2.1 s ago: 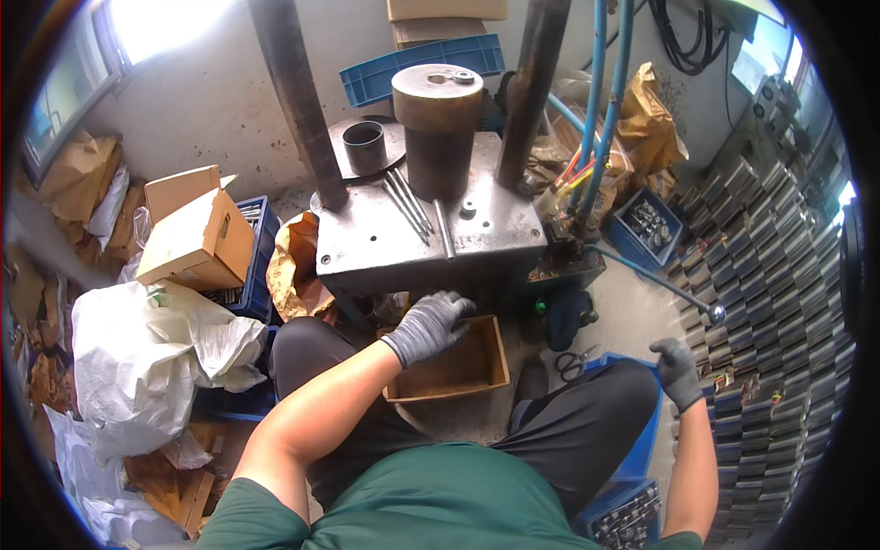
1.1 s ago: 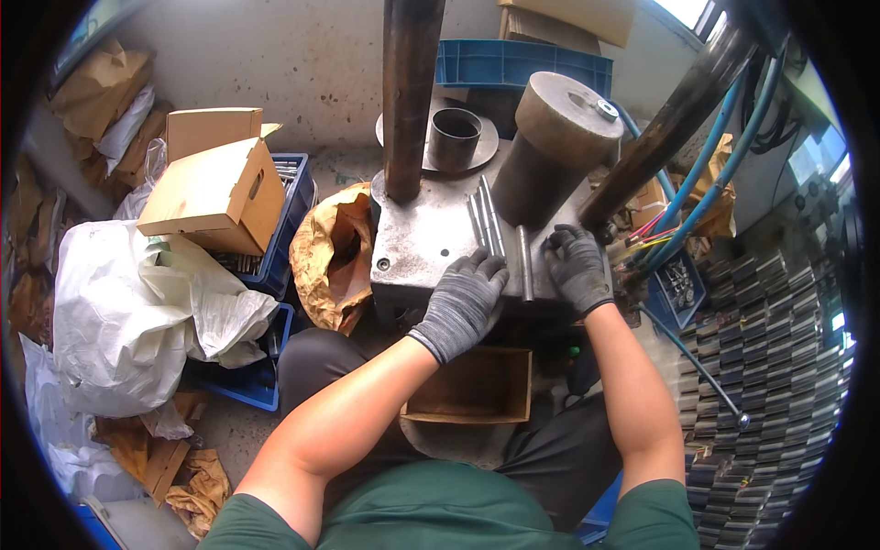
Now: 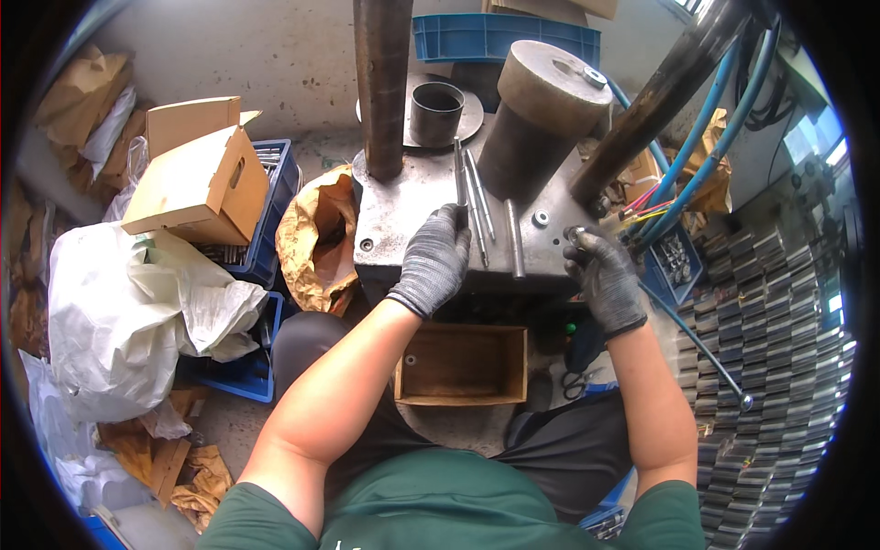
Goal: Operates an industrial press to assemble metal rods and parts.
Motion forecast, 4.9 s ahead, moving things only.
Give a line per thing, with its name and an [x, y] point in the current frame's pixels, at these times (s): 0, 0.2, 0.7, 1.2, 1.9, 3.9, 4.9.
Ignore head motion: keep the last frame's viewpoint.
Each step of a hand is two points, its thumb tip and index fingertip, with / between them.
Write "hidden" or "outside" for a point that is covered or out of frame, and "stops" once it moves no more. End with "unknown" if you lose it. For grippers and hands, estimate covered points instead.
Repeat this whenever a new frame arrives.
stepped steel shaft: [459, 186] [495, 193] [558, 279] [555, 280] [566, 290] [592, 229] [578, 472]
small steel collar ring: [577, 231] [584, 230] [595, 234] [570, 262] [575, 275] hidden hidden
left hand: [469, 230]/[460, 214] [489, 254]/[482, 245] [527, 327]/[517, 309] [525, 323]/[511, 306] [531, 330]/[527, 313] [414, 206]/[424, 178] [420, 180]/[412, 172]
right hand: [585, 237]/[580, 226] [591, 242]/[587, 226] [613, 238]/[601, 230] [575, 276]/[569, 241] [576, 280]/[567, 256] [603, 225]/[591, 240] [592, 466]/[585, 468]

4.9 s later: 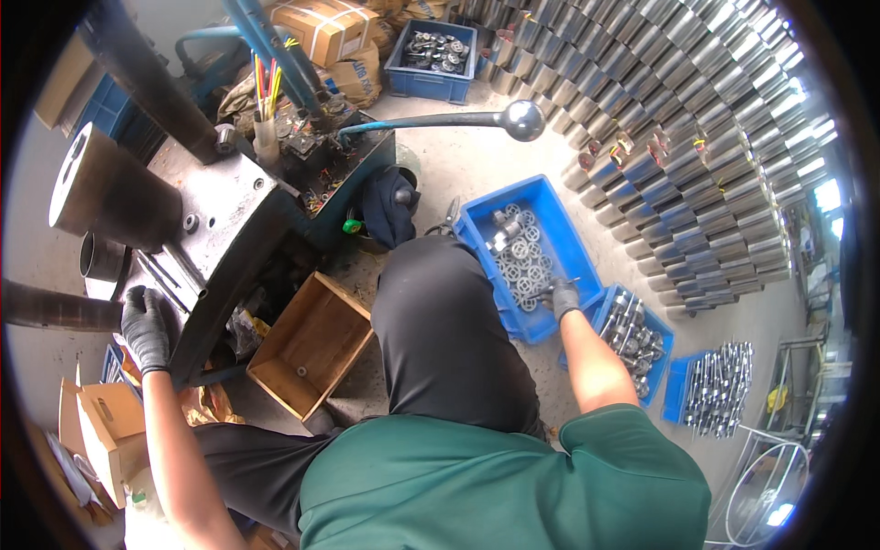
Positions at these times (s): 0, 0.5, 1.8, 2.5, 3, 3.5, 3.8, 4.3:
stepped steel shaft: [545, 293] hidden hidden hidden hidden hidden [497, 166] [269, 242]
small steel collar ring: hidden hidden hidden hidden hidden hidden [507, 171] [263, 255]
left hand: [146, 291]/[142, 288] [142, 297]/[137, 291] [148, 303]/[144, 297] [158, 298]/[150, 295] [160, 291]/[153, 289] [152, 291]/[147, 285] [256, 302]/[253, 286] [250, 296]/[278, 282]
right hand: [552, 275]/[549, 281] [551, 287]/[545, 290] [529, 276]/[538, 278] [520, 271]/[537, 266] [508, 249]/[525, 241] [518, 227]/[532, 217] [506, 204]/[511, 186] [262, 308]/[251, 283]

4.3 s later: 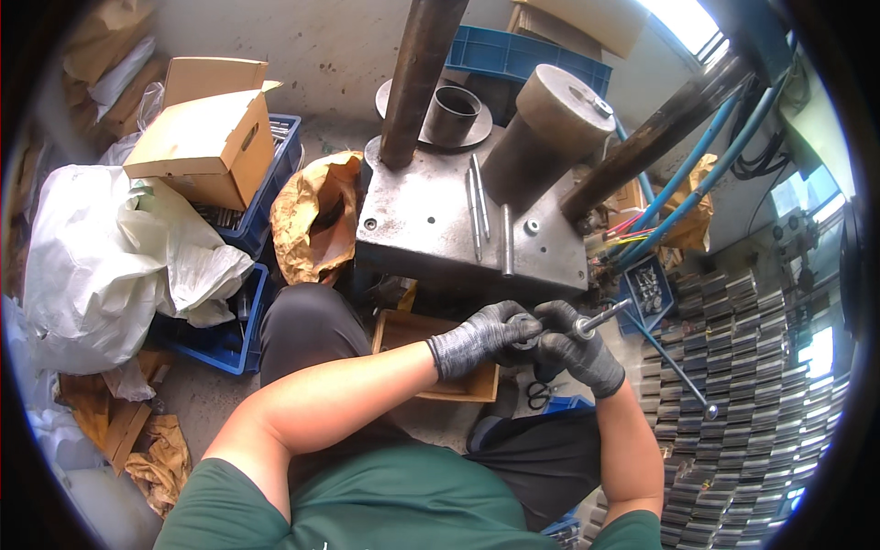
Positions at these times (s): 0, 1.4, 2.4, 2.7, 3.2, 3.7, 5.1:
stepped steel shaft: [588, 324] [565, 299] [497, 316] [486, 296] [516, 208] hidden [583, 62]
steel sleeve tube: [507, 239] [507, 239] [507, 239] [505, 239] [513, 150] outside [604, 11]
small steel collar ring: [583, 327] [561, 305] [498, 306] [488, 286] [520, 162] [543, 37] [588, 51]
perforated metal disc: hidden [529, 339] [497, 362] [484, 341] [522, 241] hidden hidden
perforated metal disc: [523, 335] [419, 230] [419, 230] [419, 230] [419, 230] [419, 230] hidden
blue press lever with ball knob: [670, 360] [670, 360] [670, 360] [670, 360] [670, 360] [670, 360] [638, 366]
left hand: [540, 325]/[531, 328] [506, 317]/[507, 286] [503, 323]/[507, 337] [491, 296]/[491, 318] [530, 225]/[529, 210] [558, 49]/[555, 51] [589, 76]/[580, 64]
right hand: [543, 341]/[538, 315] [532, 311]/[525, 304] [569, 326]/[567, 314] [545, 339]/[543, 324] [515, 348]/[510, 341] [501, 342]/[509, 350] [631, 432]/[632, 426]

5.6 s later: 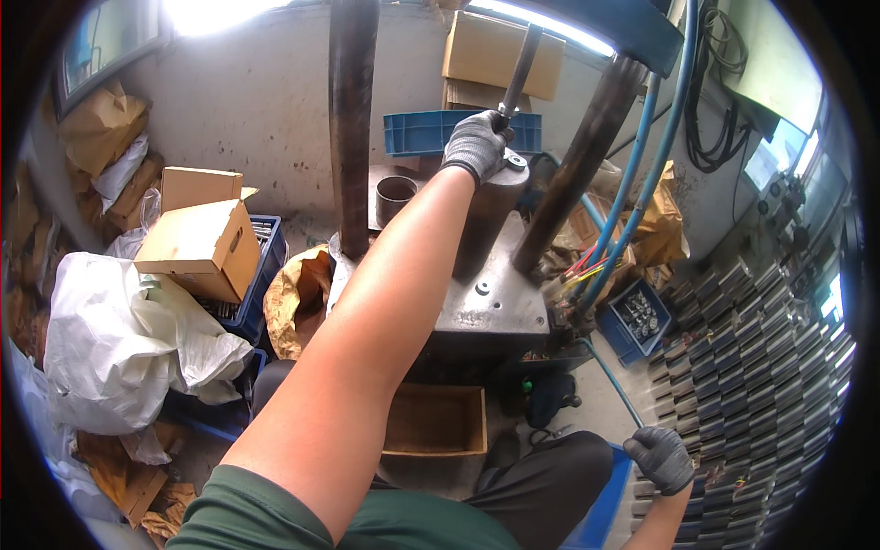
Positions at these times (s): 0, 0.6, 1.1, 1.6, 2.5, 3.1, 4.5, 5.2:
stepped steel shaft: [502, 121] [503, 120] [503, 122] [504, 123] [499, 135] stops
steel sleeve tube: [523, 65] [524, 64] [522, 69] [521, 71] [518, 79] [516, 82] stops
small steel collar ring: [506, 109] [506, 109] [505, 116] [505, 116] [504, 121] stops
blue press lever with ball knob: [619, 389] [619, 388] [620, 385] [655, 332] [618, 389] [623, 388] [650, 313] [650, 335]
left hand: [510, 135]/[502, 128] [512, 133]/[506, 122] [514, 134]/[507, 122] [512, 120]/[493, 114] [506, 115]/[508, 121] [499, 119]/[505, 128] [474, 109]/[476, 96] [508, 317]/[508, 282]
right hand: [627, 447]/[633, 448] [628, 445]/[637, 446] [639, 435]/[640, 433] [722, 280]/[720, 269] [631, 453]/[628, 446] [638, 443]/[632, 432] [700, 234]/[699, 241] [702, 285]/[699, 290]

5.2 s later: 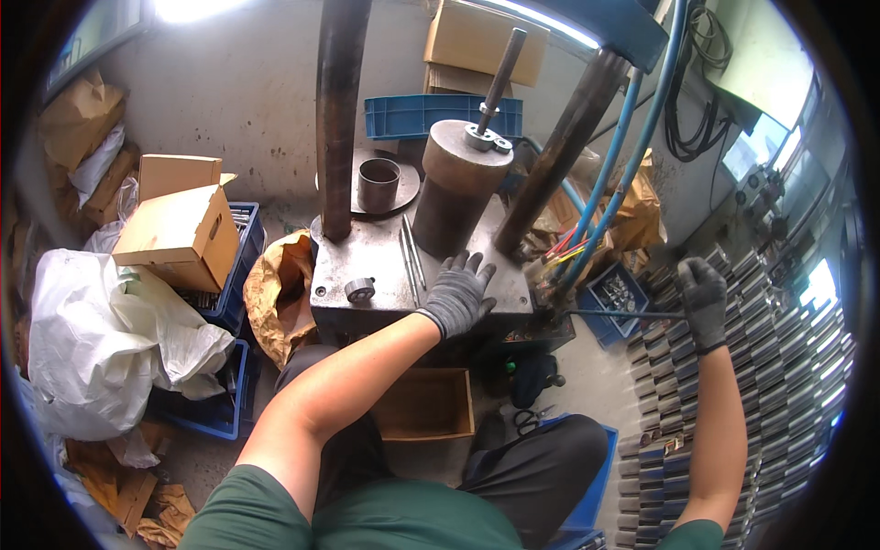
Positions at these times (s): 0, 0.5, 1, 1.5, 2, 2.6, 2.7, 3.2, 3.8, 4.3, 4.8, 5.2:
stepped steel shaft: [484, 121] [484, 121] [484, 121] [484, 121] [484, 121] [474, 111] [472, 110] [464, 102] [493, 114] [496, 131] stops
steel sleeve tube: [505, 67] [505, 67] [505, 67] [505, 67] [505, 67] [497, 67] [495, 67] [416, 61] [479, 45] [500, 45] [500, 42] [528, 49]
perforated metal disc: [478, 137] [478, 137] [478, 137] [478, 137] [478, 137] [479, 126] [479, 125] [479, 116] [497, 119] [502, 117] stops
small steel bushing: hidden hidden [490, 274] [527, 149] [503, 144] [492, 141] [490, 140] [480, 137] [496, 145] stops
blue press lever with ball knob: [633, 313] [645, 359] [645, 359] [645, 359] [645, 359] [645, 359] [645, 359] [645, 359] [645, 359] [636, 349] [640, 296] [640, 300]
left hand: [492, 298]/[491, 263] [489, 323]/[495, 305] [481, 280]/[485, 268] [496, 316]/[499, 311] [492, 336]/[495, 325] [493, 110]/[475, 103] [498, 112]/[474, 108] [460, 80]/[457, 88] [502, 87]/[491, 90] [512, 85]/[499, 93] [510, 81]/[494, 90] [525, 83]/[506, 91]
right hand: [682, 266]/[680, 271] [587, 374]/[591, 354] [487, 275]/[488, 256] [524, 150]/[528, 142] [501, 149]/[504, 143] [484, 148]/[487, 144] [483, 149]/[486, 147] [481, 141]/[488, 139] [490, 151]/[494, 149] [628, 372]/[635, 364] [680, 244]/[704, 217] [677, 256]/[679, 251]

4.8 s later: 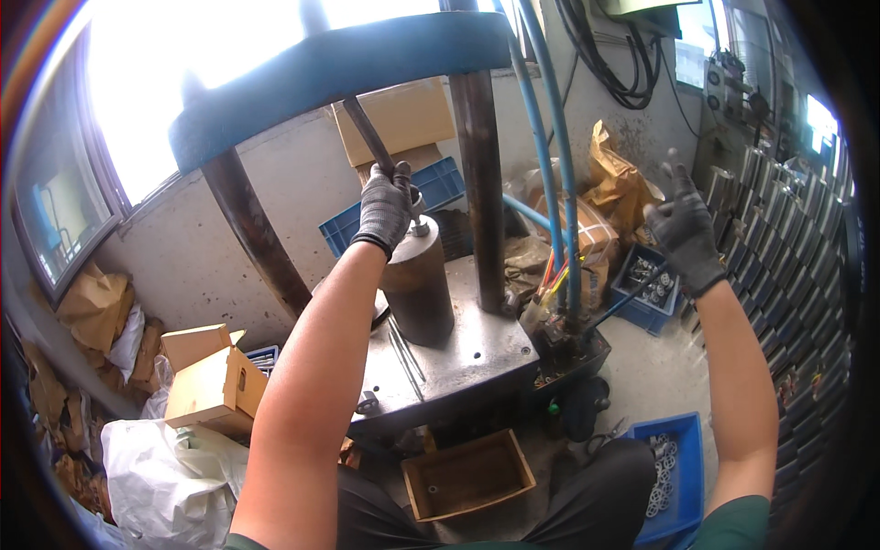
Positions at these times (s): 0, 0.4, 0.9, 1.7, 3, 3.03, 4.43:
steel sleeve tube: [370, 135] [401, 121] [393, 123] [394, 122] [399, 123] stops
blue press lever with ball knob: [634, 293] [635, 298] [634, 356] [633, 378] [634, 310] [633, 307] [626, 375]
left hand: [405, 160]/[400, 173] [421, 152]/[414, 166] stops
right hand: [654, 211]/[664, 165] [658, 226]/[658, 218] [675, 382]/[662, 362] [664, 440]/[664, 432] [673, 230]/[669, 212] [670, 220]/[666, 200] [669, 424]/[664, 417]

